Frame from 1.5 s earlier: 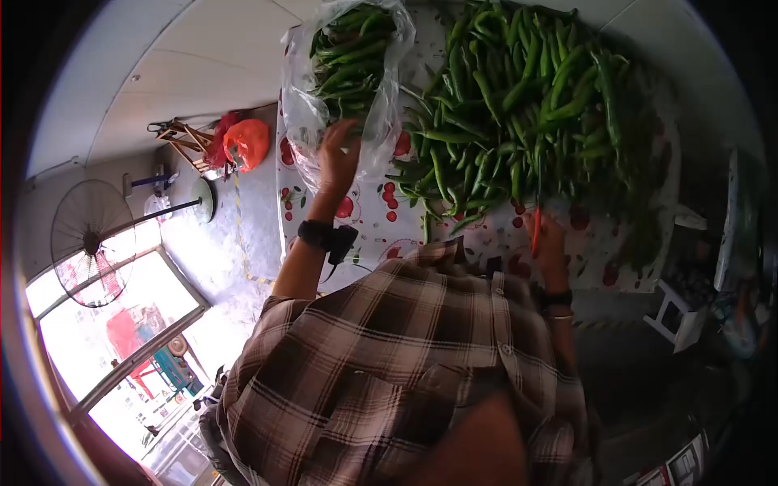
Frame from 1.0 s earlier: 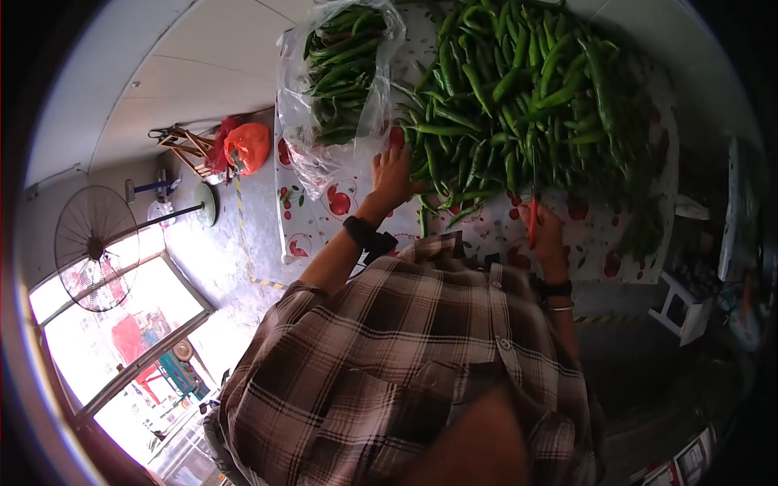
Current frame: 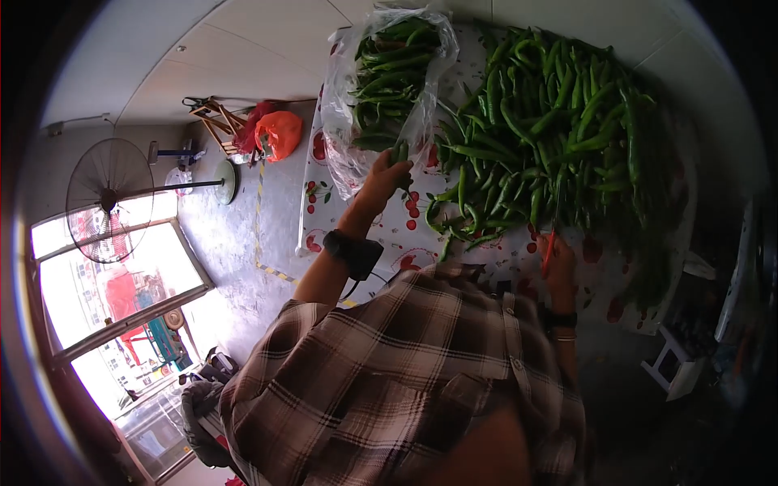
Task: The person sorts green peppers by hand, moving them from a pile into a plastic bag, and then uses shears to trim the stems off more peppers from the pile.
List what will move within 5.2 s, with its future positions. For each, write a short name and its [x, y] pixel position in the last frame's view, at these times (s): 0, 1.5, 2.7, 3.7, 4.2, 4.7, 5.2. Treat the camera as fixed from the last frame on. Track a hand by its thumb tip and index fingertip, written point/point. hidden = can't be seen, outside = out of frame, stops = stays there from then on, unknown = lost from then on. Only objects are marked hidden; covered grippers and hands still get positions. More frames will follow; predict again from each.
red-handled shears: [551, 242] [554, 247] [524, 239] [547, 242] [551, 246] [559, 255] [562, 257]
short green pepper: [400, 156] [368, 131] hidden hidden hidden hidden hidden
slender green pepper: hidden hidden [490, 200] [387, 110] hidden hidden hidden
curved green pepper: hidden hidden hidden hidden hidden [446, 146] [457, 133]
left hand: [411, 166]/[410, 160] [375, 140]/[381, 130] [490, 211]/[497, 189] [394, 130]/[399, 113] [430, 238]/[443, 210] [439, 202]/[449, 187] [439, 152]/[454, 129]
right hand: [539, 237]/[537, 240] [541, 242]/[541, 246] [517, 243]/[523, 223] [534, 239]/[534, 237] [537, 243]/[538, 242] [546, 252]/[547, 256] [552, 256]/[554, 263]

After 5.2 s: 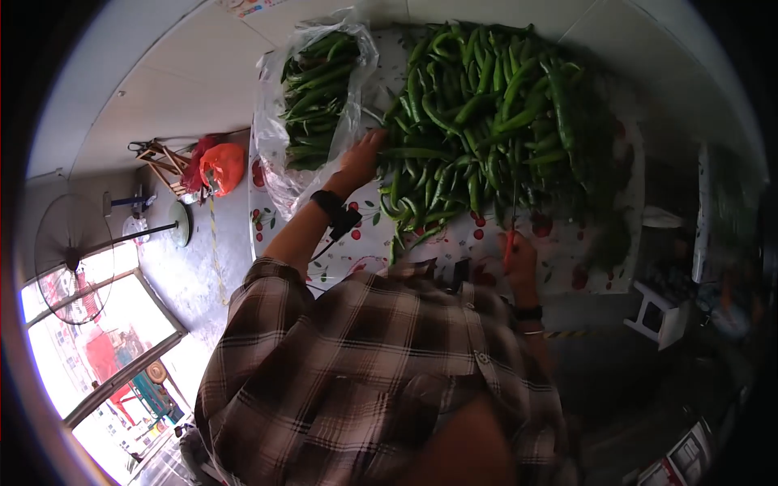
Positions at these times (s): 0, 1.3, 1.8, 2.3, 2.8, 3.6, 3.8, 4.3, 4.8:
curved green pepper: [385, 137] [322, 143] [309, 133] [311, 135] hidden hidden hidden hidden hidden
handful of long green peppers: hidden hidden hidden hidden hidden [419, 162] [393, 167] [396, 175] [412, 179]
left hand: [371, 159]/[381, 133] [323, 165]/[309, 152] [302, 153]/[297, 125] [302, 155]/[285, 116] [334, 139]/[326, 114] [422, 181]/[413, 155] [398, 162]/[386, 158] [408, 183]/[390, 174] [424, 197]/[393, 172]
right hand: [499, 237]/[502, 244] [488, 229]/[488, 231] [488, 231]/[488, 234] [492, 233]/[493, 236] [493, 236]/[496, 242] stops

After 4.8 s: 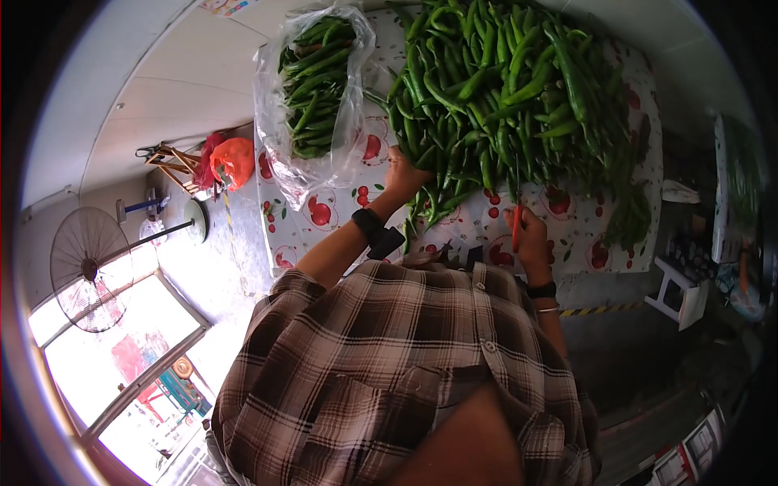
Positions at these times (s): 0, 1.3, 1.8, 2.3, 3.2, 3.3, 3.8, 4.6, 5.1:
handful of long green peppers: [421, 159] [399, 179] [310, 110] [317, 111] [314, 119] [316, 120] [324, 107] stops
left hand: [434, 177]/[401, 152] [399, 201]/[416, 159] [313, 119]/[302, 89] [319, 129]/[311, 89] [309, 138]/[305, 98] [311, 135]/[310, 99] [316, 101]/[317, 78] [323, 122]/[323, 92] [329, 126]/[331, 99]

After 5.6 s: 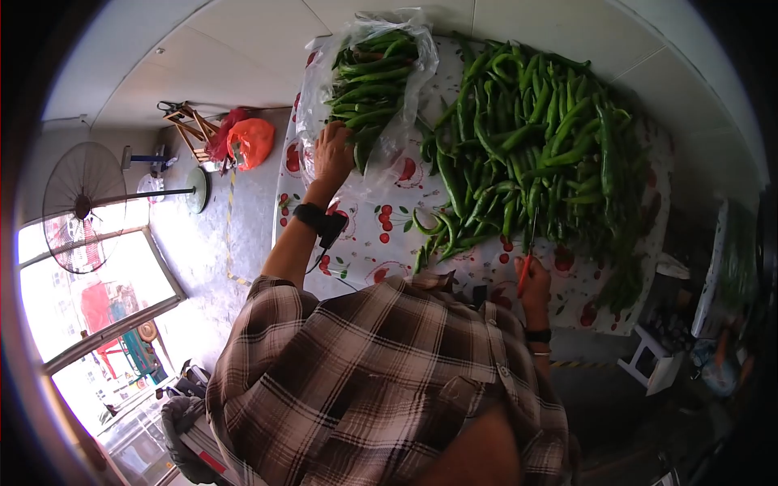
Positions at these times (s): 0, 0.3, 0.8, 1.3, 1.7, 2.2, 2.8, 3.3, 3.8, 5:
stubby green pepper: hidden hidden hidden hidden hidden [376, 159] [380, 165] [377, 173] [335, 155] [345, 160]
left hand: [351, 146]/[351, 131] [348, 148]/[351, 135] [368, 142]/[353, 112] [374, 159]/[357, 118] [376, 170]/[362, 131] [373, 172]/[366, 139] [381, 178]/[381, 157] [376, 187]/[374, 165] [346, 156]/[348, 148] [357, 165]/[369, 148]

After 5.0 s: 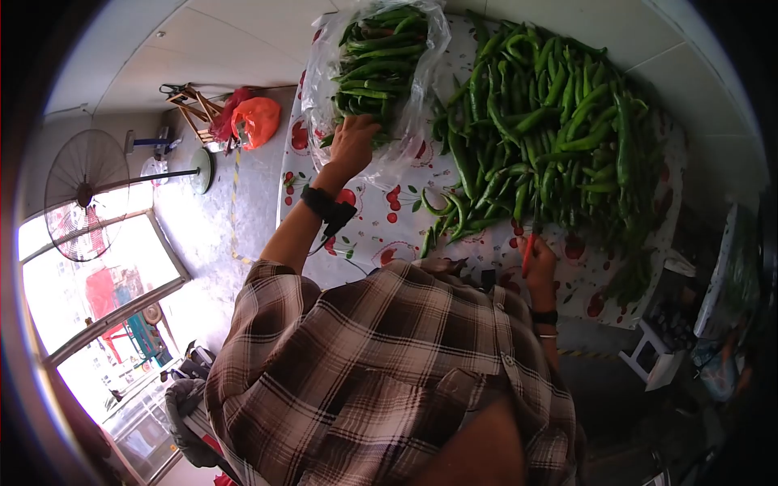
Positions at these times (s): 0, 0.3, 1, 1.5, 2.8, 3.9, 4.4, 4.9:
red-handled shears: [530, 245] [518, 239] [428, 172] [417, 166] [550, 275] [551, 280] stops
stubby green pepper: [353, 137] [359, 138] [367, 133] [372, 136] [357, 145] stops
left hand: [365, 143]/[378, 126] [365, 140]/[379, 130] [362, 140]/[368, 123] [367, 143]/[373, 127] [390, 212]/[392, 198] [398, 221]/[390, 194] stops
right hand: [519, 240]/[520, 246] [508, 238]/[511, 242] [423, 185]/[437, 184] [410, 176]/[415, 180] [551, 290]/[558, 289] stops

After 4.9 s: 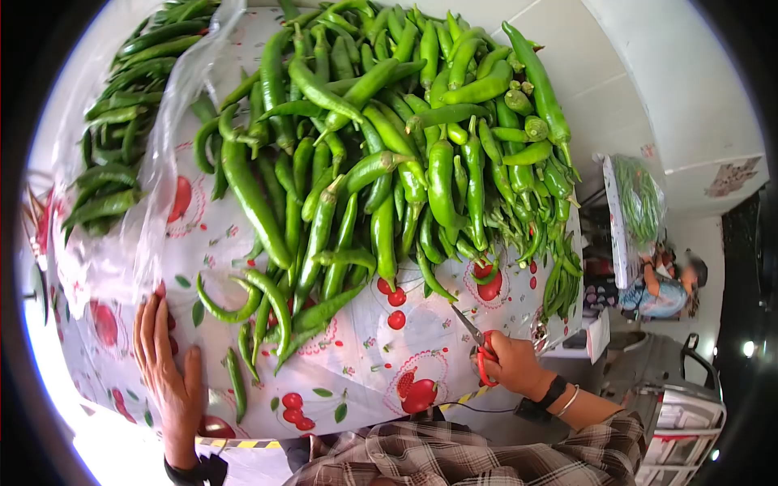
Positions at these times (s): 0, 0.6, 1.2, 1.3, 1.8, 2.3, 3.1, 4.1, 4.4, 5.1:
red-handled shears: [479, 340] [497, 342] [499, 344] [501, 345] [495, 344] [495, 343] [500, 350] [505, 351] stops
handful of thin green peppers: [258, 306] [258, 306] [258, 306] [258, 306] [258, 306] [258, 306] [258, 306] [277, 297] [260, 299] [196, 362]
left hand: [183, 353]/[157, 303] [198, 394]/[193, 385] [204, 409]/[208, 408] [203, 406]/[206, 408] unknown
right hand: [477, 359]/[494, 349] [492, 355]/[500, 349] [492, 352]/[496, 350] [492, 354]/[496, 350] [493, 353]/[500, 351] [487, 353]/[497, 349] [483, 359]/[497, 357] [491, 357]/[500, 359] stops

